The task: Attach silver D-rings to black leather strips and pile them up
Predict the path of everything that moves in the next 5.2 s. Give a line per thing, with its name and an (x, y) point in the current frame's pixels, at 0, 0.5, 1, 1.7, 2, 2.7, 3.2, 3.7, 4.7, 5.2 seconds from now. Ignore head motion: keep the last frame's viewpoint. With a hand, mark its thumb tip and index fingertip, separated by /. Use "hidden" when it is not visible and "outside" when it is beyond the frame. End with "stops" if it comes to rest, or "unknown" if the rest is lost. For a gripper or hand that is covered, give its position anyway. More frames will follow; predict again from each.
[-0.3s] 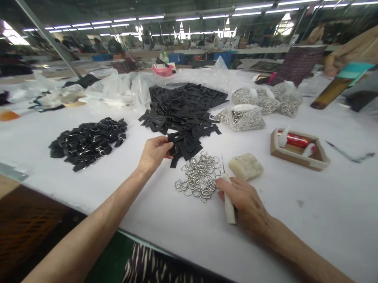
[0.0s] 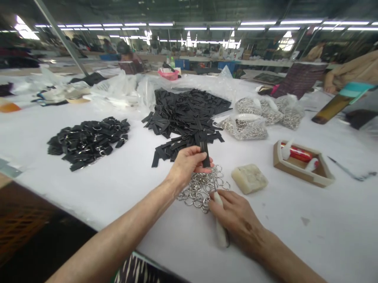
white-handled awl tool: (220, 220) (255, 202) (250, 172) (252, 178) (252, 183) (235, 196) (244, 189) (246, 186) (243, 186) (243, 185)
black leather strip: (205, 154) (211, 170) (218, 183) (221, 181) (217, 176) (215, 173) (220, 174) (222, 173) (222, 175) (221, 176)
silver D-ring: (210, 201) (227, 183) (225, 171) (224, 175) (216, 173) (215, 175) (220, 181) (222, 179) hidden hidden
left hand: (206, 156)/(208, 155) (215, 171)/(218, 171) (223, 182)/(226, 185) (225, 182)/(224, 166) (219, 177)/(220, 167) (217, 173)/(217, 173) (223, 175)/(226, 179) (229, 182)/(232, 179) (228, 181)/(229, 184) (229, 181)/(233, 182)
right hand: (217, 206)/(210, 210) (236, 186)/(234, 184) (232, 168)/(237, 166) (236, 172)/(237, 172) (237, 174)/(234, 169) (226, 189)/(219, 190) (230, 178)/(232, 174) (231, 177)/(234, 174) (230, 178)/(231, 174) (229, 179)/(232, 176)

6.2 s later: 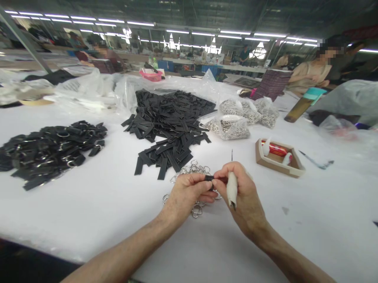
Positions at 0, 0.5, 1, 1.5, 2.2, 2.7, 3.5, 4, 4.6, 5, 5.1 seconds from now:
white-handled awl tool: (232, 186) (231, 183) (240, 180) (284, 160) (262, 165) (285, 163) (267, 168) (287, 170) (255, 200) (251, 200) (249, 202)
black leather strip: (209, 180) (209, 180) (208, 181) (212, 183) (215, 185) (214, 185) (218, 191) (213, 191) (202, 179) (110, 153) hidden
silver D-ring: hidden hidden (209, 188) (213, 190) (215, 192) (215, 194) (218, 199) (213, 199) hidden hidden hidden
left hand: (216, 183)/(214, 187) (216, 183)/(214, 187) (214, 181)/(214, 186) (216, 182)/(217, 188) (220, 184)/(222, 191) (220, 186)/(223, 190) (222, 192)/(225, 198) (218, 191)/(220, 198) (208, 179)/(206, 183) (116, 155)/(112, 150) (107, 154)/(96, 144)
right hand: (218, 182)/(220, 179) (217, 180)/(220, 177) (222, 173)/(226, 173) (259, 161)/(259, 168) (249, 169)/(251, 174) (253, 162)/(260, 172) (238, 172)/(243, 179) (246, 166)/(251, 172) (235, 183)/(233, 181) (234, 188)/(230, 179) (232, 188)/(228, 179)

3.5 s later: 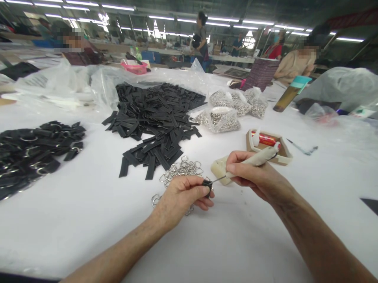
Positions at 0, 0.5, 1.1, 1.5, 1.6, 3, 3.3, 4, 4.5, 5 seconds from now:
white-handled awl tool: (255, 160) (275, 162) (244, 195) (239, 196) (238, 198) (225, 191) (214, 207) (218, 203) (214, 173) (217, 172)
black leather strip: (207, 188) (203, 188) (191, 177) (85, 157) hidden hidden hidden hidden hidden hidden
black leather strip: hidden hidden hidden hidden hidden (181, 164) (178, 163) (186, 171) (193, 183) (194, 182)
silver D-ring: hidden hidden hidden hidden hidden hidden (200, 195) (204, 183) (199, 169) (198, 173)
left hand: (212, 189)/(215, 195) (208, 188)/(210, 194) (197, 177)/(196, 180) (92, 158)/(88, 153) (81, 158)/(67, 148) (189, 164)/(186, 163) (185, 163)/(182, 164) (190, 171)/(193, 171) (198, 183)/(201, 185) (196, 182)/(200, 179)
right hand: (226, 167)/(232, 174) (234, 160)/(239, 166) (223, 179)/(221, 177) (222, 185)/(218, 175) (220, 185)/(216, 175) (215, 185)/(215, 189) (213, 195)/(211, 203) (214, 191)/(209, 195) (206, 171)/(206, 172) (207, 170)/(208, 172)

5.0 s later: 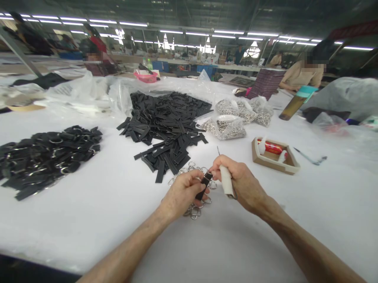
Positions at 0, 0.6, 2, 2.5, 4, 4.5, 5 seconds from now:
white-handled awl tool: (226, 178) (212, 195) (225, 183) (225, 180) (222, 183) (222, 185) (282, 158)
black leather strip: (203, 186) (196, 175) (204, 172) (205, 175) (204, 177) (202, 178) (202, 180)
silver D-ring: (207, 177) (196, 173) (205, 178) hidden hidden hidden (203, 188)
left hand: (206, 186)/(209, 183) (198, 178)/(200, 171) (210, 179)/(211, 180) (211, 179)/(211, 182) (210, 181)/(213, 183) (208, 180)/(208, 184) (208, 179)/(208, 185)
right hand: (216, 175)/(216, 177) (205, 187)/(201, 194) (212, 177)/(214, 175) (212, 178)/(213, 173) (210, 180)/(212, 178) (210, 177)/(213, 178) (250, 154)/(251, 163)

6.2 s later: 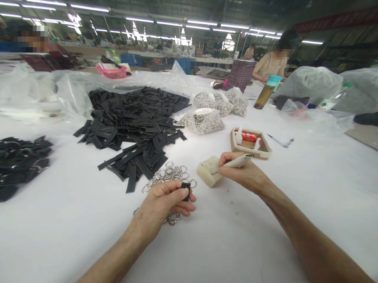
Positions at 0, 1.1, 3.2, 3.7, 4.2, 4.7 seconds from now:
white-handled awl tool: (235, 163) (233, 170) (227, 189) (219, 200) (214, 208) (207, 211)
black leather strip: (186, 190) (192, 196) hidden hidden hidden hidden
silver D-ring: (186, 199) (192, 205) hidden hidden hidden hidden
black leather strip: hidden hidden hidden hidden (118, 210) (125, 201)
left hand: (191, 189)/(194, 197) (195, 199)/(200, 205) unknown
right hand: (221, 170)/(221, 172) (209, 182)/(213, 184) (208, 191)/(205, 175) (201, 199)/(195, 184) (196, 203)/(191, 193) (193, 205)/(187, 203)

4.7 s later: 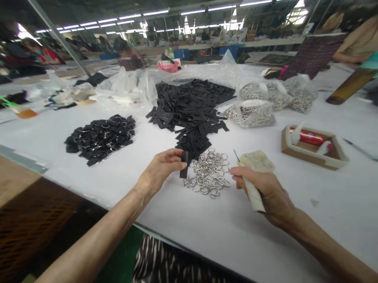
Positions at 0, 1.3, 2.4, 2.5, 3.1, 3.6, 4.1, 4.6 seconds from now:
white-handled awl tool: (252, 191) (265, 171) (266, 170) (267, 178) (246, 189) (254, 176) stops
black leather strip: (184, 164) (232, 184) (232, 180) (228, 173) (224, 166) (229, 165) (230, 165) (231, 168)
silver D-ring: hidden (240, 169) (235, 174) (230, 169) (224, 167) (229, 172) (230, 172) (232, 175)
left hand: (189, 164)/(187, 160) (232, 185)/(239, 189) (235, 179)/(238, 162) (232, 174)/(231, 160) (225, 171)/(221, 162) (231, 168)/(232, 166) (235, 172)/(234, 172) (235, 173)/(237, 175)
right hand: (238, 182)/(231, 180) (244, 164)/(250, 163) (247, 165)/(250, 167) (249, 166)/(248, 165) (235, 178)/(231, 181) (238, 170)/(241, 169) stops

